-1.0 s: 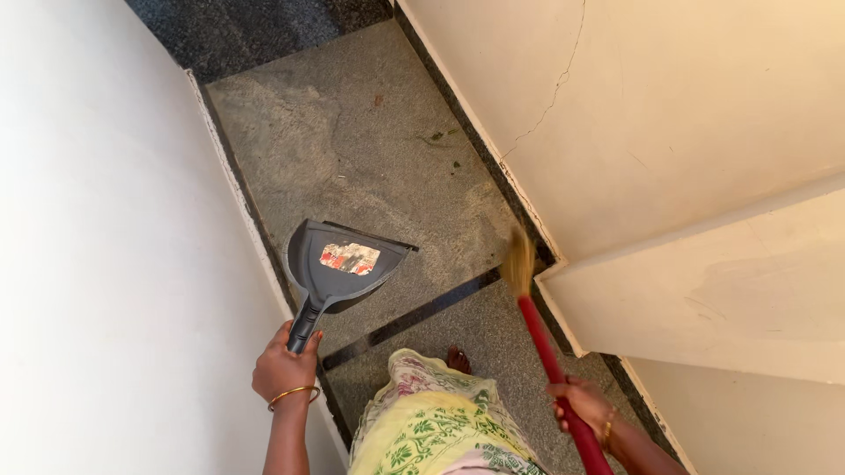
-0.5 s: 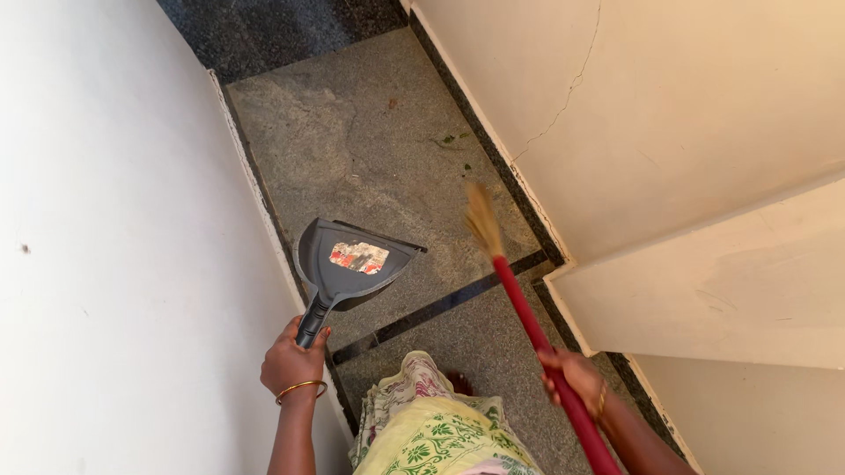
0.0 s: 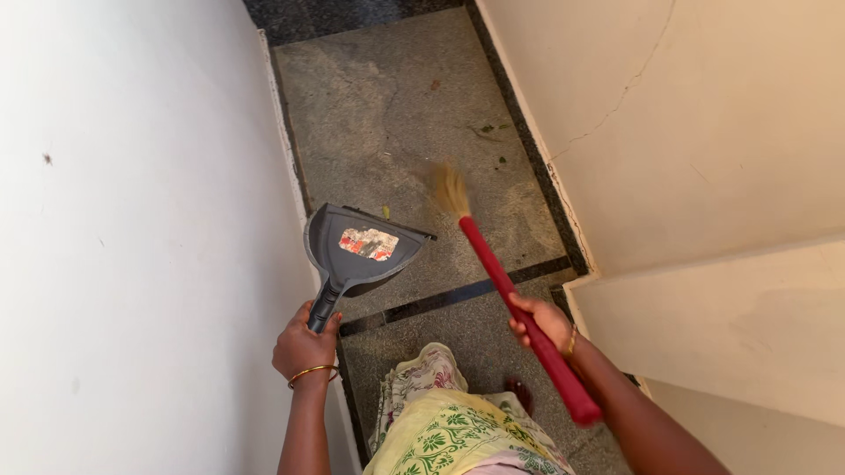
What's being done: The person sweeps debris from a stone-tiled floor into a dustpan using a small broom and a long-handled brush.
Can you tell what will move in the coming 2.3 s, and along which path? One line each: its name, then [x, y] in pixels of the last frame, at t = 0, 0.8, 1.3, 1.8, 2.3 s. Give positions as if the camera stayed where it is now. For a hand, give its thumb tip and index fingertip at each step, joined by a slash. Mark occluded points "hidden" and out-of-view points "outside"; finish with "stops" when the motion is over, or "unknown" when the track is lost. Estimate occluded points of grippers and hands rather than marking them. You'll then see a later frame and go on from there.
dark grey dustpan with sticker: [360, 252] [376, 342] [368, 356] [370, 362] [400, 396]
grass broom with red handle: [498, 274] [537, 249] [518, 320] [511, 371] [500, 265]
small yellow-green leaf: [385, 211] [435, 193] [421, 88] stops
left hand: [338, 315]/[315, 304] [385, 412]/[356, 415] [381, 429]/[350, 431] [386, 436]/[359, 439] outside
right hand: [507, 301]/[501, 307] [559, 283]/[562, 281] [549, 338]/[543, 326] [582, 384]/[572, 374] [525, 295]/[521, 287]

